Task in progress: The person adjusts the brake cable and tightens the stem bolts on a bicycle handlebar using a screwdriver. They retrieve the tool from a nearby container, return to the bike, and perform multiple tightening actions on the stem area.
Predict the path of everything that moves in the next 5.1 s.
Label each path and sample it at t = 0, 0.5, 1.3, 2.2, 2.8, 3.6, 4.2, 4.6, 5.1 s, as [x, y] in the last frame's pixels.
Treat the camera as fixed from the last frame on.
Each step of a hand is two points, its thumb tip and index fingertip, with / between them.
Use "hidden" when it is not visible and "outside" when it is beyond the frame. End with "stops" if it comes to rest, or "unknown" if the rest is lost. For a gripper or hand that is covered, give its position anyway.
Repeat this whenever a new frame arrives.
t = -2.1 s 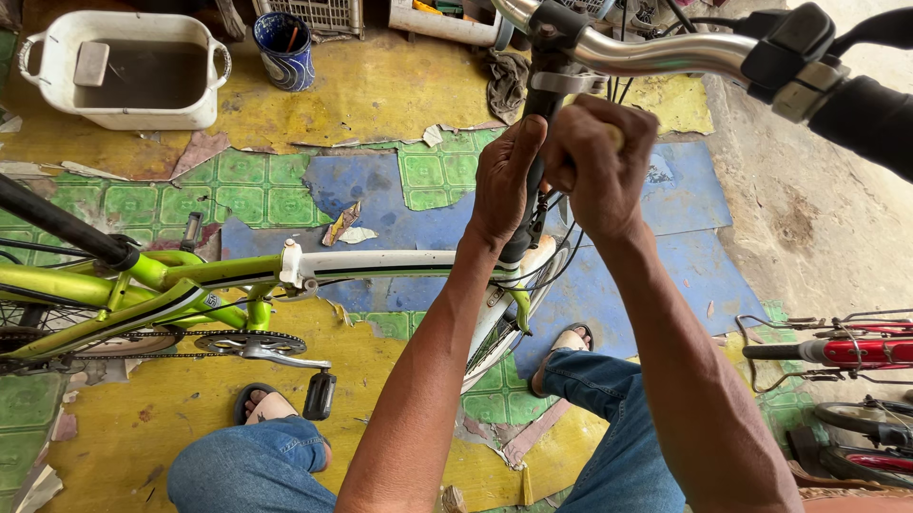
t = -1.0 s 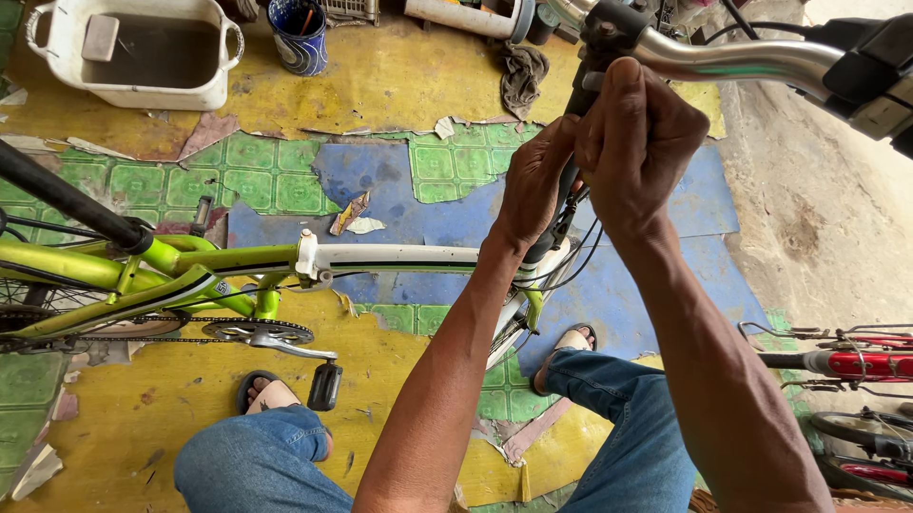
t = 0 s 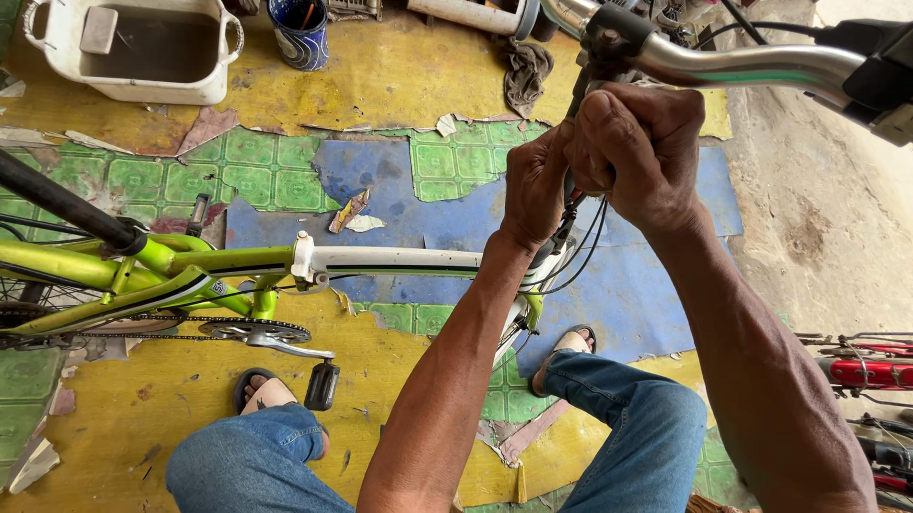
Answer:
green and white folding bicycle: [305, 259] [311, 259] [307, 258] [308, 263] [329, 273] [356, 274] [348, 268] [350, 270] [345, 275]
left hand: [565, 127]/[586, 166] [563, 129]/[582, 171] [570, 126]/[588, 167] [571, 127]/[591, 161] [572, 278]/[565, 249] [604, 145]/[561, 154] [598, 143]/[563, 150] [590, 141]/[559, 149] [597, 148]/[569, 152]
right hand: [599, 98]/[609, 163] [605, 113]/[614, 170] [653, 78]/[615, 151] [652, 77]/[608, 150] [612, 221]/[576, 237] [580, 238]/[561, 178] [577, 250]/[561, 185] [576, 245]/[560, 189] [567, 254]/[566, 196]

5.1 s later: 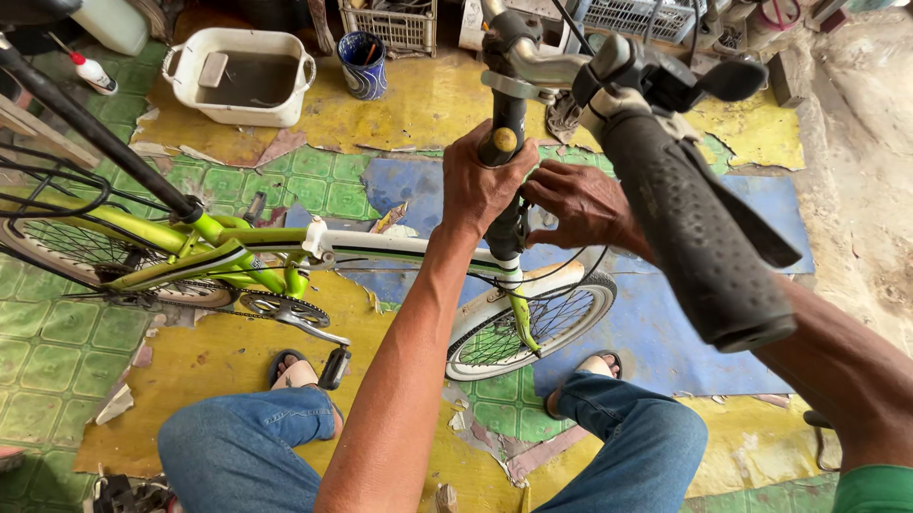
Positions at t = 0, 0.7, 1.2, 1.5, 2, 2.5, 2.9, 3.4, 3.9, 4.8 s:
green and white folding bicycle: [315, 238] [301, 249] [297, 247] [293, 252] [293, 249] [296, 251] [291, 253] [290, 247] [282, 240] [280, 249]
black and yellow screwdriver: [499, 147] [497, 148] [504, 147] [513, 123] [525, 132] [523, 133] [518, 132] [523, 135] [535, 141] [508, 157]
left hand: [533, 144]/[513, 148] [529, 156]/[513, 159] [541, 149]/[513, 141] [545, 130]/[512, 115] [542, 129]/[511, 102] [544, 123]/[513, 108] [541, 126]/[513, 100] [544, 130]/[513, 107] [549, 138]/[520, 118] [532, 155]/[501, 123]
right hand: [520, 243]/[517, 189] [495, 228]/[537, 224] [495, 201]/[517, 200] [516, 250]/[506, 189] [515, 247]/[499, 191] [506, 253]/[484, 191] [520, 243]/[525, 190] [525, 190]/[524, 216] [537, 196]/[535, 212] [502, 175]/[524, 134]

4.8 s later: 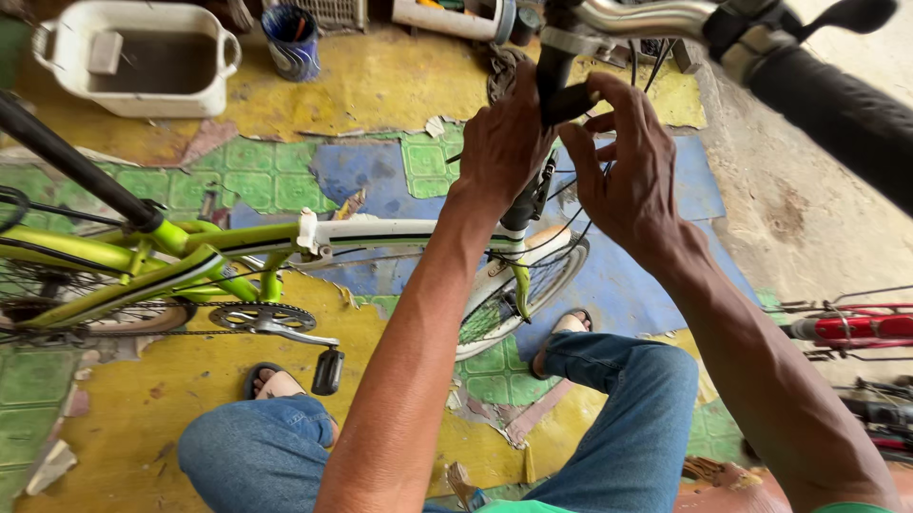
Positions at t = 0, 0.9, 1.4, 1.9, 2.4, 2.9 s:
green and white folding bicycle: [310, 234] [321, 234] [322, 235] [322, 235] [331, 235] [335, 229]
black and yellow screwdriver: [556, 110] [546, 264] [526, 260] [538, 238] [541, 234] [556, 222]
left hand: [566, 110]/[534, 78] [539, 166]/[527, 140] [540, 170]/[533, 136] [544, 166]/[535, 146] [660, 26]/outside [714, 43]/[651, 4]
right hand: [567, 125]/[594, 80] [568, 309]/[554, 298] [530, 309]/[519, 281] [546, 226]/[518, 240] [548, 215]/[526, 232] [559, 207]/[541, 227]

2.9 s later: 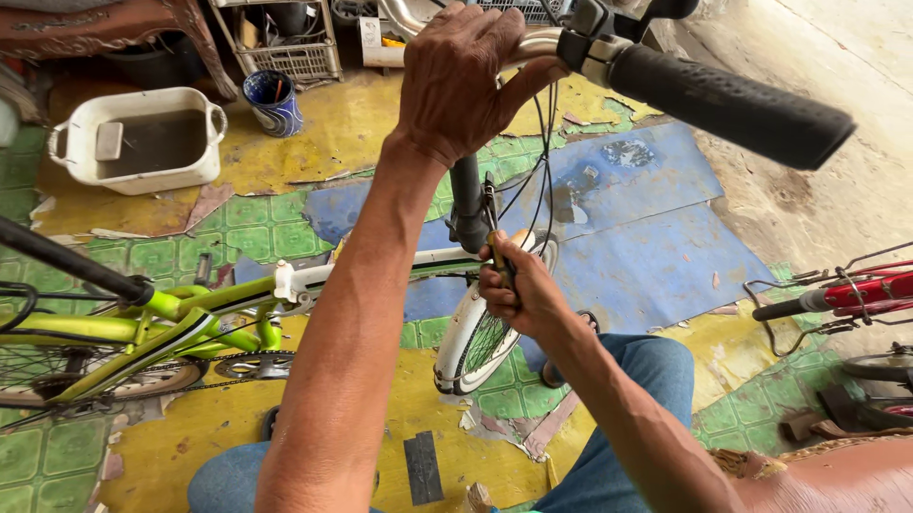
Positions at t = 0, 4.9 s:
black and yellow screwdriver: [495, 242] [544, 245]
right hand: [495, 229]/[482, 250] [547, 235]/[535, 259]

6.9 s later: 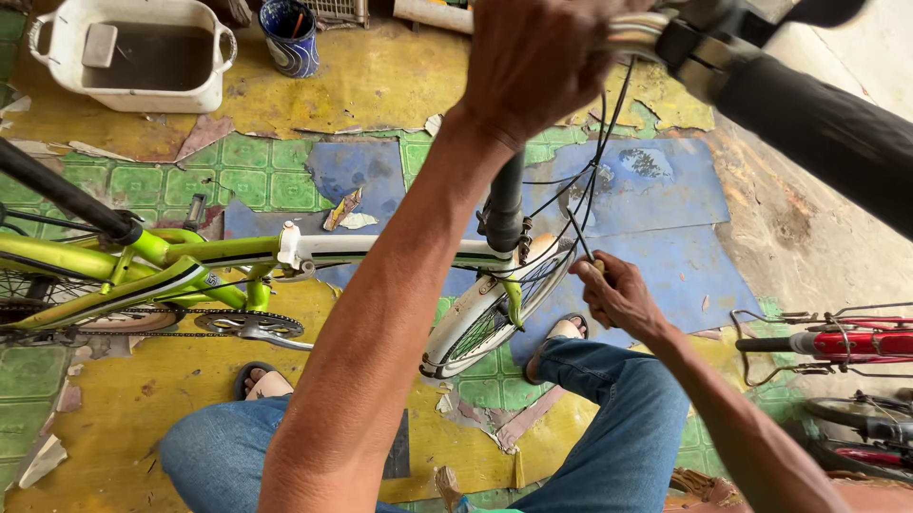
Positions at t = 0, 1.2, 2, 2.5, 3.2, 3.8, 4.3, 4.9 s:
green and white folding bicycle: [291, 248] [408, 277] [319, 268] [308, 258] [369, 261] [399, 264] [445, 269] [432, 270]
black and yellow screwdriver: [593, 262] [632, 252] [590, 201] [603, 255] [578, 231] [594, 225] [586, 245] [592, 256]
left hand: [606, 33]/[614, 19] [583, 15]/[555, 47] [633, 17]/[625, 22] [611, 37]/[603, 27] [596, 32]/[569, 50] [592, 20]/[571, 43] [621, 14]/[569, 40] [588, 25]/[568, 42]
right hand: [581, 266]/[571, 276] [595, 251]/[601, 221] [555, 213]/[571, 179] [569, 248]/[580, 233] [540, 228]/[540, 227] [565, 224]/[561, 227] [565, 230]/[561, 194] [565, 239]/[563, 203]

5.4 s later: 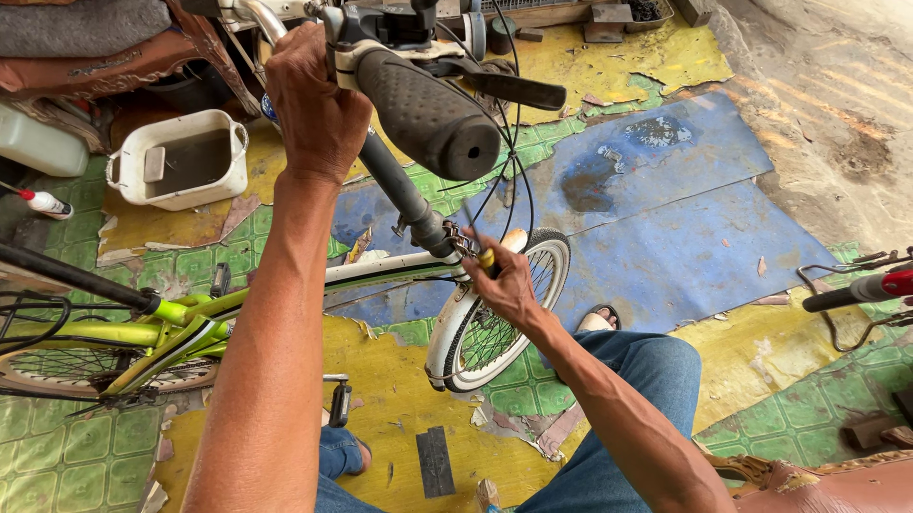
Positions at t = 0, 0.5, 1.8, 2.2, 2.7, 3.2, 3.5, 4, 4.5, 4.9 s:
green and white folding bicycle: [285, 285] [284, 293] [335, 292] [325, 285] [280, 286] [278, 283] [282, 281] [284, 280] [277, 281] [276, 282]
black and yellow screwdriver: [484, 254] [504, 260] [519, 279] [520, 259] [530, 230] [570, 242] [580, 256] [574, 246] [575, 229] [577, 229]
left hand: [357, 46]/[348, 71] [345, 71]/[350, 59] [367, 69]/[388, 26] [357, 86]/[378, 25] [464, 243]/[464, 252] [496, 221]/[502, 223] [500, 226]/[500, 226] [502, 229]/[503, 227] [503, 228]/[506, 225] [495, 227]/[499, 220]
right hand: [443, 242]/[445, 202] [473, 261]/[478, 226] [486, 271]/[499, 238] [482, 247]/[485, 217] [498, 241]/[507, 215] [561, 264]/[559, 240] [581, 269]/[571, 251] [576, 259]/[566, 242] [581, 243]/[569, 229] [580, 243]/[568, 229]

